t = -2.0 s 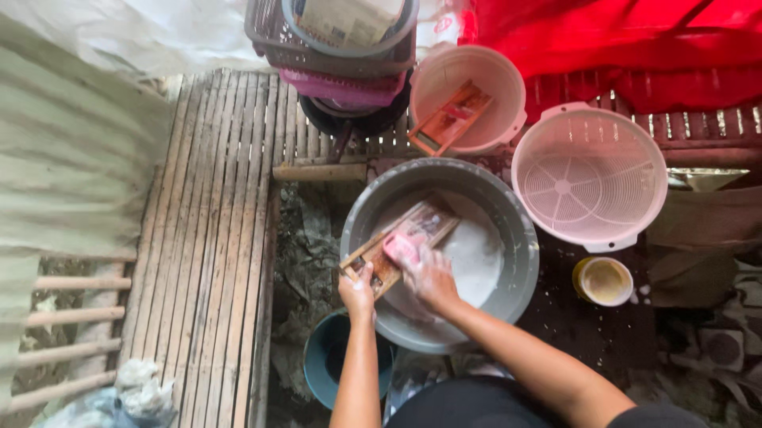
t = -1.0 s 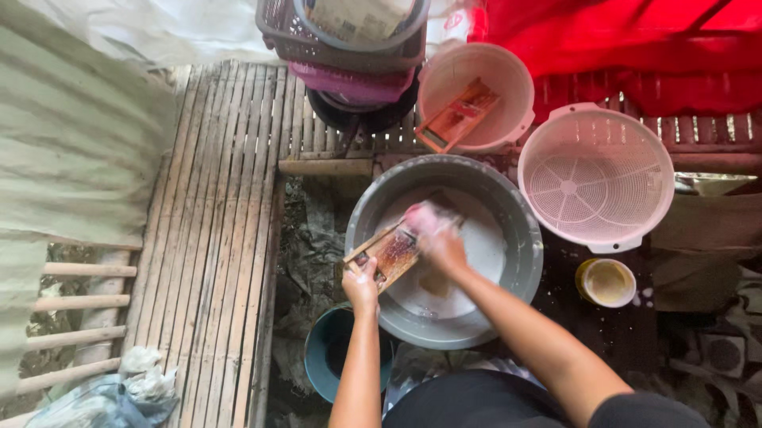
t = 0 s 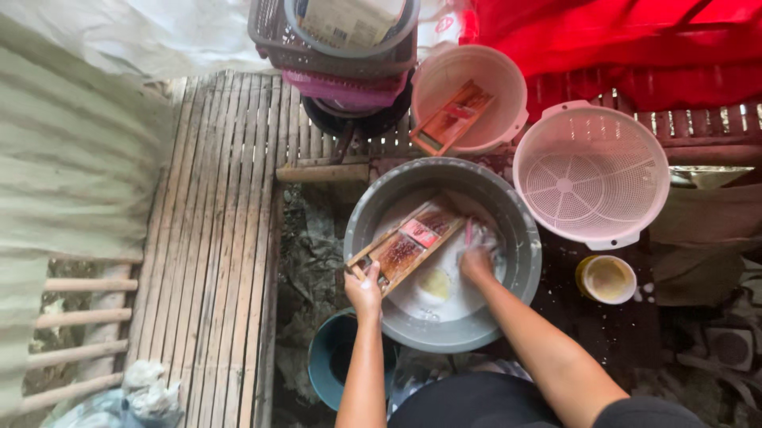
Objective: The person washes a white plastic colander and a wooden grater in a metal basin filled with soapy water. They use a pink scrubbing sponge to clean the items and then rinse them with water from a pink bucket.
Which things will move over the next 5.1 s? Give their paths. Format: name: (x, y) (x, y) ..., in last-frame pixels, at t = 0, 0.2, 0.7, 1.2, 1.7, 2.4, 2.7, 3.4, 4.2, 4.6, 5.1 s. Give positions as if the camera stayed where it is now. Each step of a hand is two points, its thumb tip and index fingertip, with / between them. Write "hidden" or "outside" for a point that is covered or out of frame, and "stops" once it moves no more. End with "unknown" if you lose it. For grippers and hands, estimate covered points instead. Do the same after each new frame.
wooden grater: (405, 246) (403, 248) (400, 246) (404, 243) (402, 246) (402, 246) (403, 244) (399, 244) (412, 225) (405, 229) (408, 235)
pink scrub brush: (473, 235) (426, 234) (449, 221) (418, 227) (410, 234) (403, 240) (412, 231) (450, 212) (407, 245) (411, 239) (427, 228)
left hand: (374, 264)/(362, 259) (374, 262)/(362, 257) (374, 262)/(361, 259) (376, 262)/(365, 259) (375, 262)/(364, 260) (373, 263)/(362, 259) (375, 261)/(363, 259) (373, 263)/(361, 259) (356, 241)/(368, 243) (347, 253)/(358, 251) (346, 262)/(355, 257)
right hand: (460, 248)/(463, 237) (435, 249)/(435, 233) (434, 242)/(435, 228) (421, 241)/(415, 225) (410, 249)/(413, 234) (405, 244)/(400, 236) (413, 250)/(413, 235) (441, 219)/(435, 206) (414, 259)/(421, 233) (413, 256)/(418, 236) (428, 246)/(436, 233)

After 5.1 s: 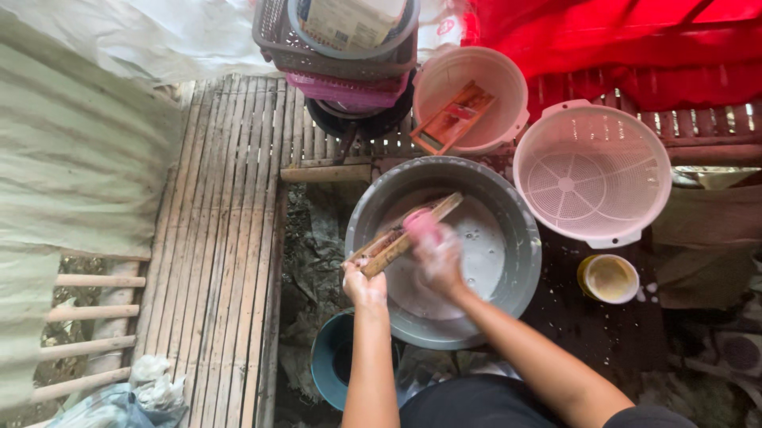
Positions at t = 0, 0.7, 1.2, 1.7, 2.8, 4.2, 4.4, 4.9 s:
wooden grater: (405, 235) (401, 222) (392, 217) (404, 200) (418, 207) (421, 210) (420, 210) (416, 219)
pink scrub brush: (423, 228) (384, 245) (463, 232) (392, 218) (424, 191) (425, 200) (395, 211) (401, 216)
left hand: (344, 263)/(353, 259) (350, 239)/(359, 232) (347, 208)/(355, 202) (368, 197)/(380, 188) (374, 179)/(409, 189) (382, 232)/(389, 205) (390, 226)/(390, 210) (378, 242)/(382, 226)
right hand: (425, 245)/(432, 233) (393, 266)/(385, 243) (453, 251)/(460, 230) (401, 246)/(395, 223) (417, 215)/(419, 186) (427, 210)/(422, 196) (404, 232)/(402, 212) (407, 232)/(407, 214)

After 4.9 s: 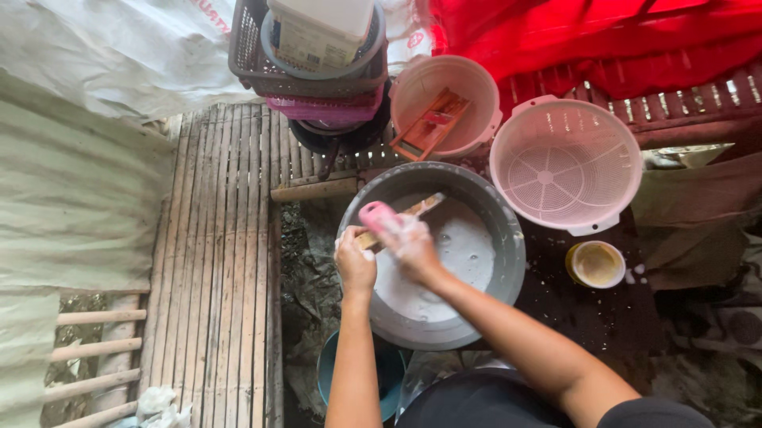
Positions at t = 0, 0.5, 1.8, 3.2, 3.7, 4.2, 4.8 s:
wooden grater: (395, 222) (379, 224) (380, 236) (381, 252) (399, 244) (397, 244) (392, 230)
pink scrub brush: (381, 221) (454, 230) (421, 216) (462, 241) (383, 246) (374, 219) (359, 231)
left hand: (361, 248)/(363, 232) (356, 248)/(345, 235) (340, 237)/(339, 248) (335, 263)/(313, 252) (337, 231)/(348, 221) (340, 229)/(350, 219) (302, 222)/(343, 200)
right hand: (388, 235)/(387, 218) (438, 238)/(440, 228) (418, 224)/(420, 210) (451, 253)/(469, 242) (388, 273)/(391, 248) (371, 244)/(372, 222) (368, 265)/(355, 238)

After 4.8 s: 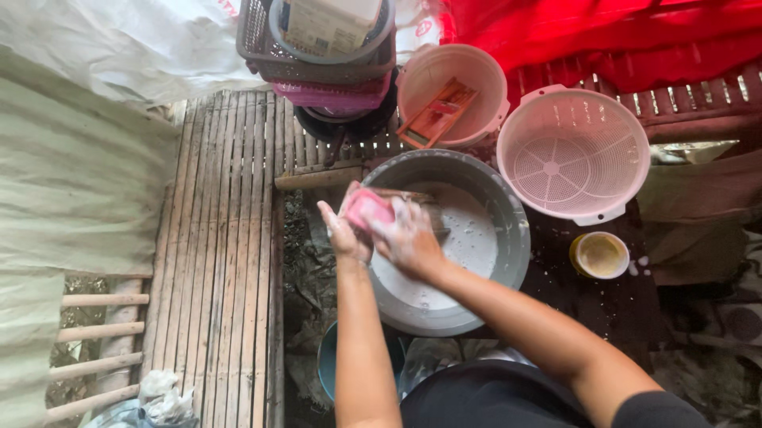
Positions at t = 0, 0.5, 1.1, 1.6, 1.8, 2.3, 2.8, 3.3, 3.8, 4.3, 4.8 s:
wooden grater: (401, 214) (402, 218) (404, 218) (400, 223) (399, 223) (394, 231) (393, 242) (393, 240) (398, 242) stops
pink scrub brush: (370, 212) (408, 188) (391, 200) (412, 201) (403, 217) (432, 227) (455, 221) (443, 228) (413, 215) (430, 215) (429, 224)
left hand: (314, 203)/(354, 183) (367, 193)/(368, 189) (362, 200)/(362, 199) (363, 210)/(355, 208) (358, 214)/(349, 210) (349, 227)/(341, 222) (342, 248)/(333, 247) (346, 246)/(340, 247) (353, 246)/(347, 246) stops
right hand: (379, 245)/(367, 219) (399, 202)/(406, 185) (392, 219)/(397, 197) (408, 212)/(415, 194) (403, 236)/(405, 215) (425, 242)/(427, 223) (447, 233)/(453, 228) (434, 244)/(439, 226) (415, 238)/(407, 220) (428, 222)/(427, 207) (427, 243)/(425, 232)

